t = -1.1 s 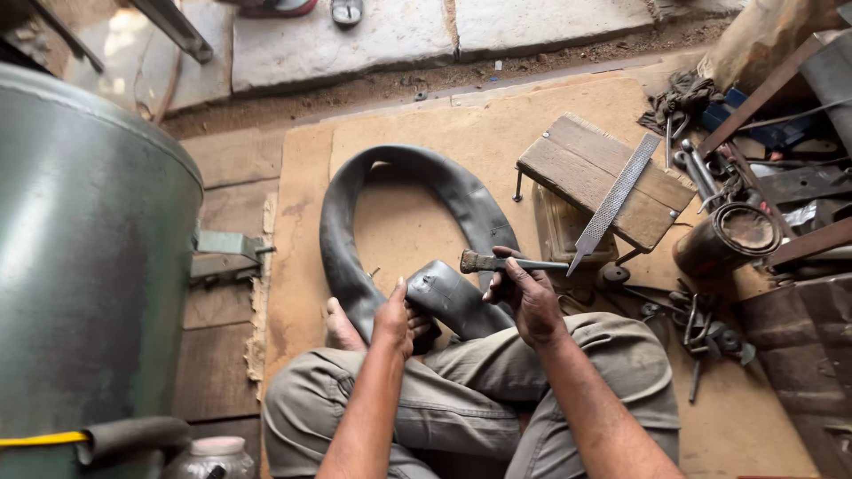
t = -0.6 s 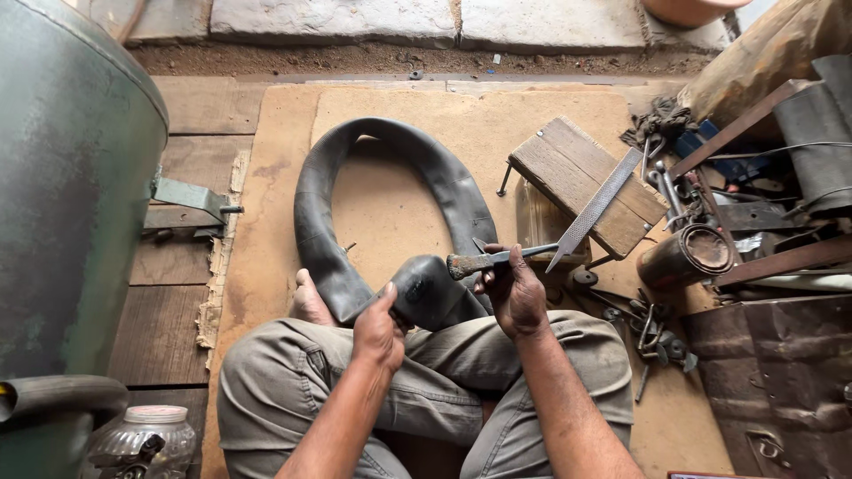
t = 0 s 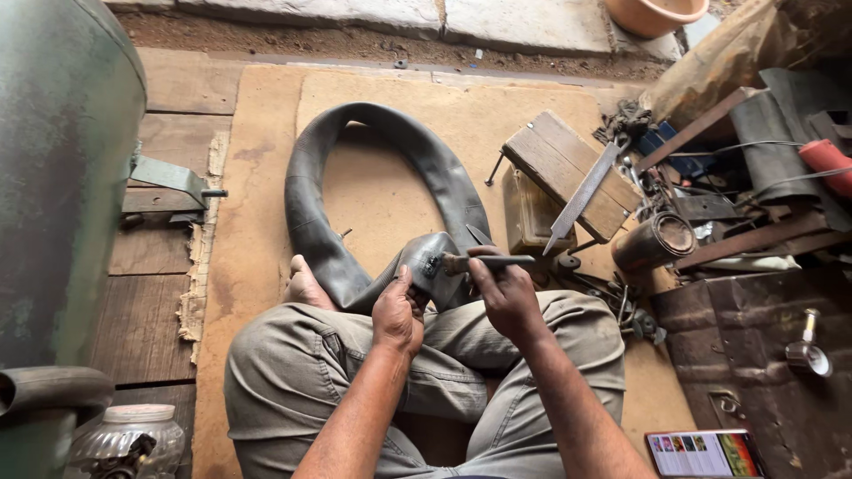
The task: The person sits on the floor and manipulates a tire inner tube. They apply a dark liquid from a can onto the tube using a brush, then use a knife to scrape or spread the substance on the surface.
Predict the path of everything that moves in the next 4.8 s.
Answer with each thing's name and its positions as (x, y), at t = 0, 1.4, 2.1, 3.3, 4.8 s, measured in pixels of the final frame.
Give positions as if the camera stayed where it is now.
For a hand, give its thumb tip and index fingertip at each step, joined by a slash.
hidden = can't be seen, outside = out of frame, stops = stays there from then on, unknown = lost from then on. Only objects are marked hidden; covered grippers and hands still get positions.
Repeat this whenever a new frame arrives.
dark-handled brush: (485, 261) (477, 232) (477, 236) (478, 233) (472, 244)
right hand: (473, 263)/(468, 255) (466, 235)/(466, 252) (466, 234)/(467, 249) (464, 231)/(462, 242) (463, 245)/(466, 260)

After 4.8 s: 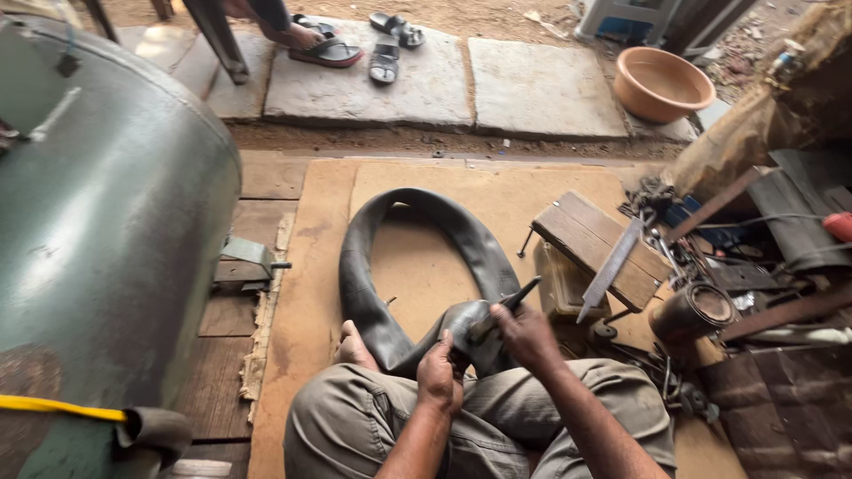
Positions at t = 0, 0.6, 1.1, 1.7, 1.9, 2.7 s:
dark-handled brush: (506, 305) (535, 293) (496, 280) (529, 307) (526, 314) (510, 324)
right hand: (498, 305)/(501, 319) (536, 284)/(520, 282) (516, 271)/(487, 272) (528, 301)/(515, 299) (516, 313)/(513, 309) (500, 330)/(496, 317)

